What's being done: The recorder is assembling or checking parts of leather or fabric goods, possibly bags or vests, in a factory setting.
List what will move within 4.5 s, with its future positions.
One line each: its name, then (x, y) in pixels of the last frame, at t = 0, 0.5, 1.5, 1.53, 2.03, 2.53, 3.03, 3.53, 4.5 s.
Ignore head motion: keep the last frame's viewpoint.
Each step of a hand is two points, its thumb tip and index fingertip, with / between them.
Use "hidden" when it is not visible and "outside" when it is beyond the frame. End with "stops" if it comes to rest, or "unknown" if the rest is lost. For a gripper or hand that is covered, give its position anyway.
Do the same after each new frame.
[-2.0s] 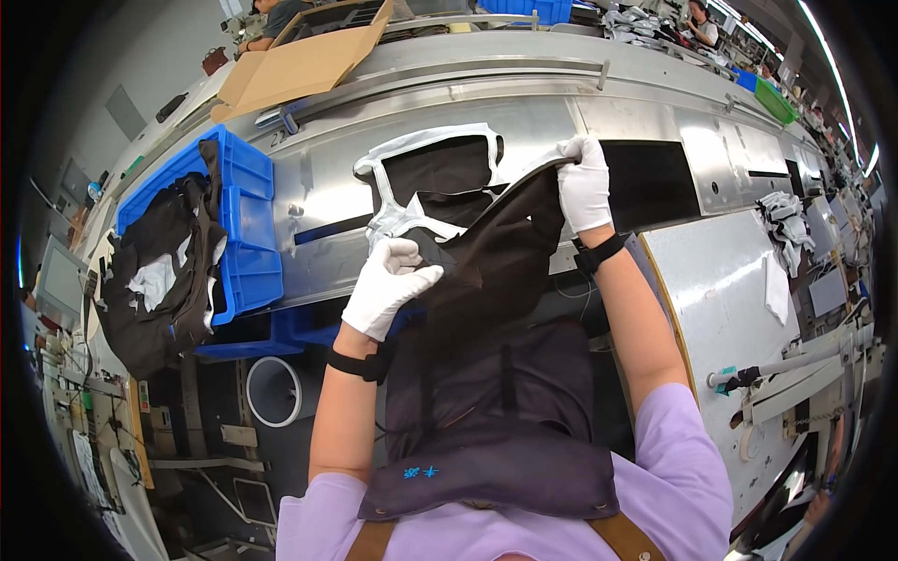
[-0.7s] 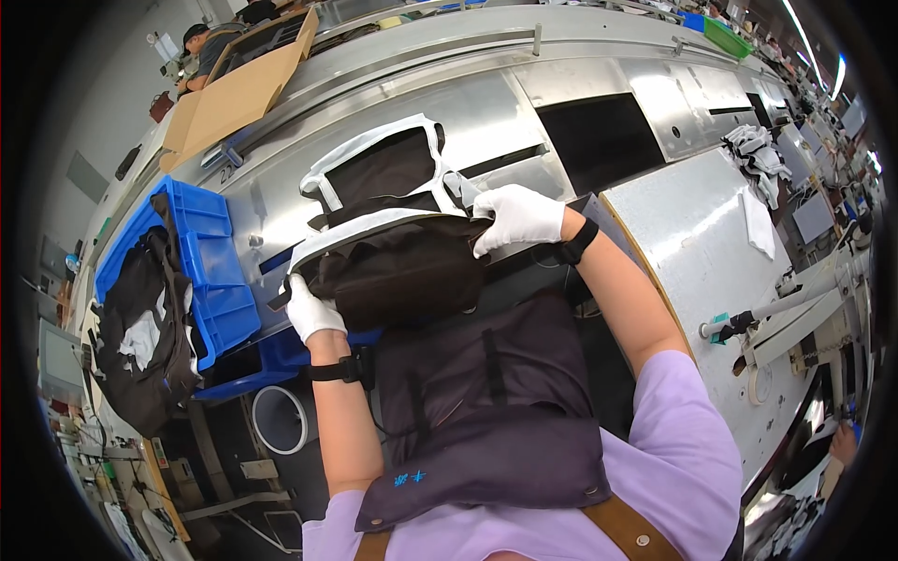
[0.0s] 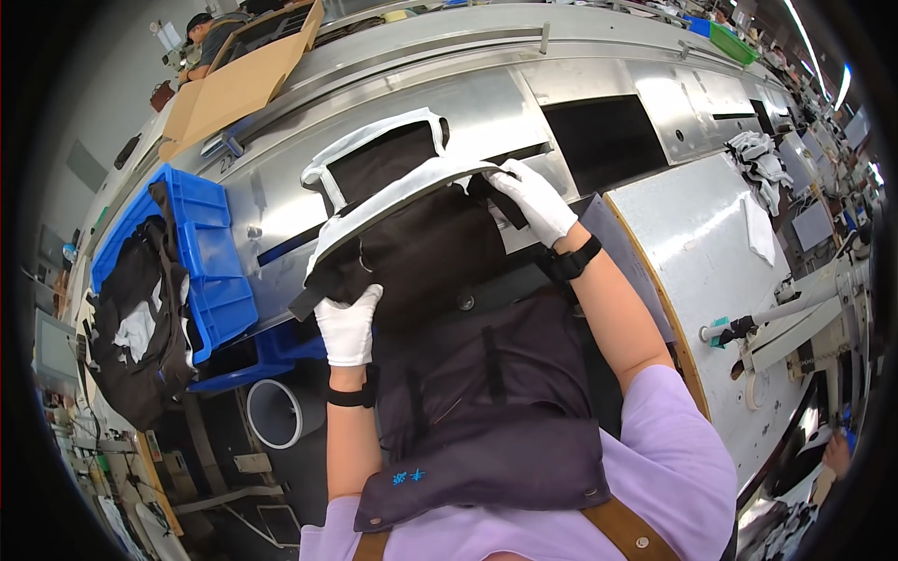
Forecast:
brown bag piece with white lining: (414, 238) (432, 250) (404, 201) (403, 199) (400, 203) (381, 173) (382, 167) (396, 174) (391, 165)
brown bag piece with white lining: (136, 325) (136, 325) (136, 325) (136, 325) (136, 325) (136, 325) (136, 325) (136, 325) (127, 353)
left hand: (378, 290)/(334, 254) (365, 283)/(343, 262) (326, 243)/(309, 206) (329, 244)/(315, 205) (356, 280)/(374, 268) (373, 265)/(379, 246) (340, 221)/(341, 198) (353, 203)/(345, 195) (89, 388)/(86, 378)
right hand: (489, 179)/(487, 183) (487, 202)/(465, 190) (517, 147)/(517, 147) (509, 133)/(510, 134) (384, 141)/(374, 128) (380, 94)/(370, 72) (426, 152)/(422, 141) (456, 168)/(455, 165) (426, 281)/(415, 257)

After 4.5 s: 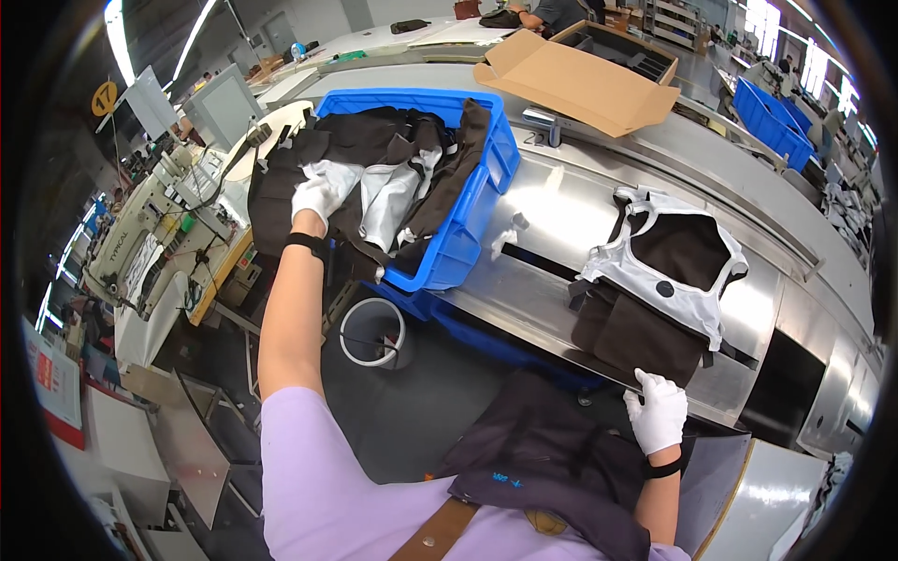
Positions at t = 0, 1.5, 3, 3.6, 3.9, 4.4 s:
brown bag piece with white lining: (368, 194) (543, 293) (645, 394) (639, 438) (636, 443) (725, 420)
left hand: (308, 180)/(313, 172) (551, 191)/(526, 161) (620, 367)/(623, 377) (657, 401)/(655, 403) (611, 324)/(621, 339) (619, 421)/(652, 382)
right hand: (629, 396)/(641, 375) (563, 365)/(576, 333) (659, 436)/(661, 432) (623, 435)/(625, 430) (670, 492)/(680, 481) (677, 443)/(683, 426)

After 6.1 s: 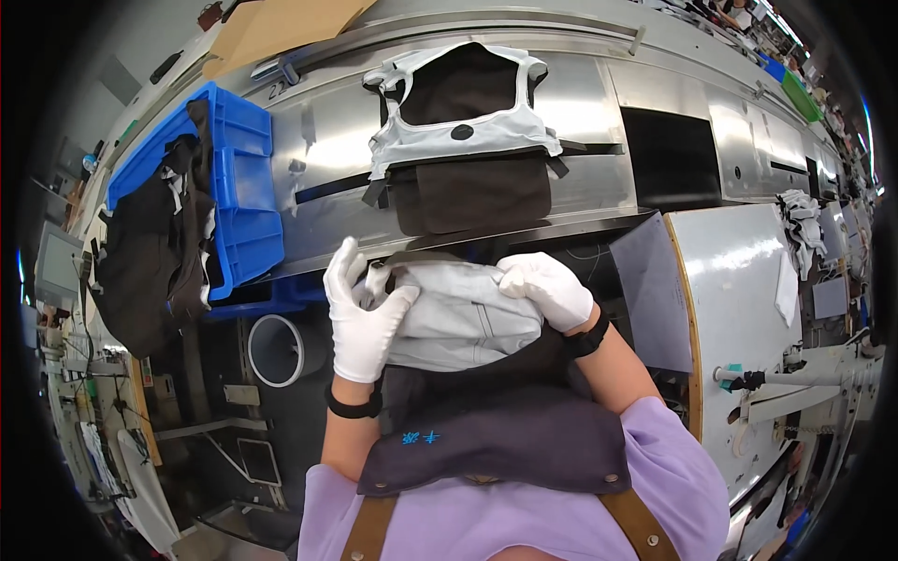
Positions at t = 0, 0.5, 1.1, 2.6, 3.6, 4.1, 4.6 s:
brown bag piece with white lining: (452, 314) (430, 311) (428, 310) (537, 192) (450, 206) (444, 197) (431, 144)
left hand: (404, 287)/(379, 260) (328, 284)/(356, 269) (306, 281)/(325, 273) (417, 257)/(434, 247) (368, 218)/(369, 228) (393, 236)/(378, 234) (298, 173)/(299, 158)
right hand: (503, 279)/(490, 284) (490, 269)/(489, 238) (536, 256)/(511, 245) (679, 185)/(660, 154) (511, 211)/(508, 179) (522, 159)/(535, 136) (559, 117)/(549, 85)

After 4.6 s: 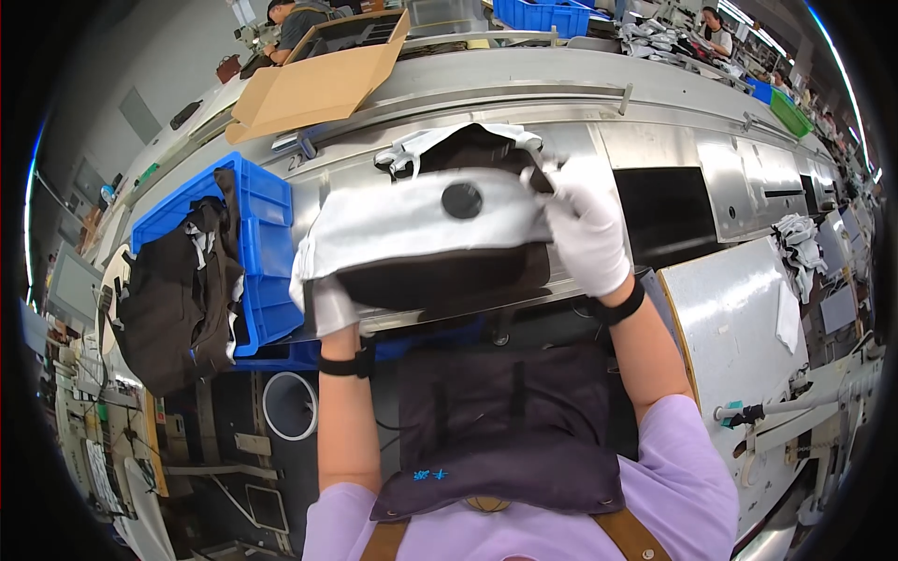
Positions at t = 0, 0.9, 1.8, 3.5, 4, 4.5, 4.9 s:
brown bag piece with white lining: (435, 231) (465, 221) (451, 247) stops
brown bag piece with white lining: hidden hidden (175, 315) (339, 339) (377, 358) (376, 342) (403, 374)
left hand: (319, 251)/(320, 237) (402, 254)/(405, 239) (195, 324)/(192, 324) (291, 360)/(297, 343) (321, 387)/(333, 356) (303, 367)/(311, 364) (329, 383)/(333, 375)
right hand: (546, 200)/(535, 172) (469, 191)/(464, 180) (459, 341)/(440, 328) (389, 364)/(366, 349) (390, 358)/(385, 290) (441, 321)/(410, 297) (499, 373)/(464, 351)

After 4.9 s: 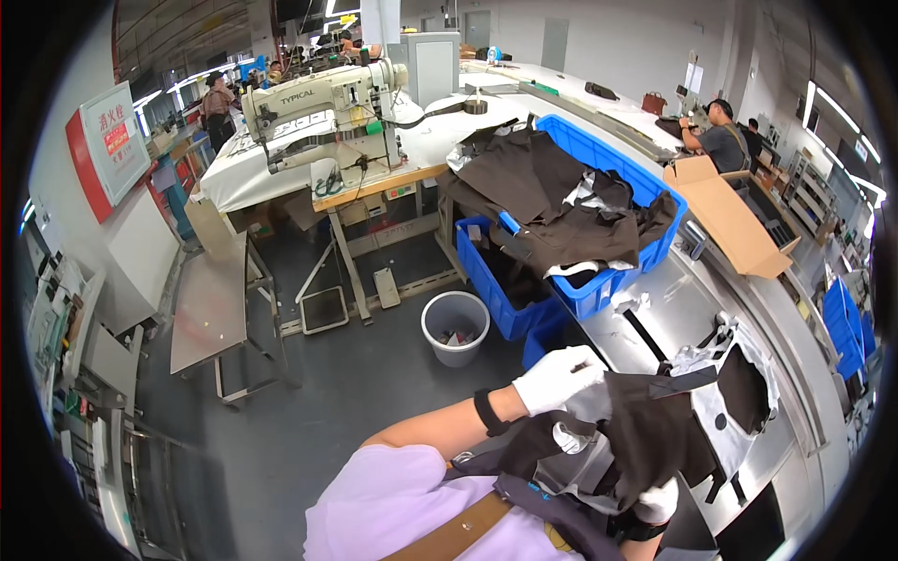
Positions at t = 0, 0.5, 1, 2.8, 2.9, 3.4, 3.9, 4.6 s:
brown bag piece with white lining: (624, 428) (613, 436) (604, 425) (567, 469) (566, 469) (554, 502) (556, 487) (559, 486)
left hand: (599, 376)/(601, 375) (558, 419)/(569, 418) (564, 402)/(577, 407) (556, 407)/(560, 428) (557, 415)/(562, 435) (564, 465)/(566, 478) (552, 432)/(543, 439) (521, 459)/(529, 444)
right hand: (647, 491)/(646, 460) (692, 475)/(702, 434) (627, 466)/(648, 448) (558, 524)/(558, 513) (565, 522)/(565, 510) (602, 506)/(607, 485) (595, 498)/(596, 484) (608, 491)/(601, 482)

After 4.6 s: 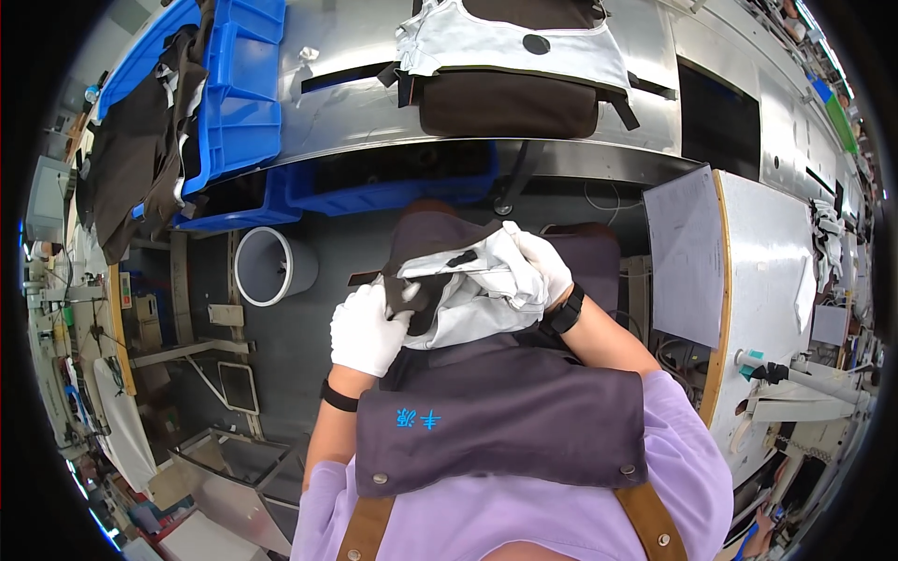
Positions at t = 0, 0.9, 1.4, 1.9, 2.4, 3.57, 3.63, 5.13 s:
brown bag piece with white lining: (463, 288) (420, 282) (406, 283) (412, 286) (417, 284) (460, 269) (456, 268) (554, 39)
left hand: (403, 313)/(388, 295) (349, 309)/(355, 273) (342, 287)/(342, 280) (359, 297)/(358, 268) (348, 285)/(345, 267) (339, 305)/(340, 315) (308, 286)/(321, 302) (387, 42)/(437, 30)
right hand: (511, 231)/(493, 235) (445, 267)/(451, 257) (444, 280)/(440, 256) (446, 268)/(446, 274) (464, 273)/(453, 257) (586, 156)/(559, 160) (579, 157)/(552, 161) (428, 105)/(434, 80)

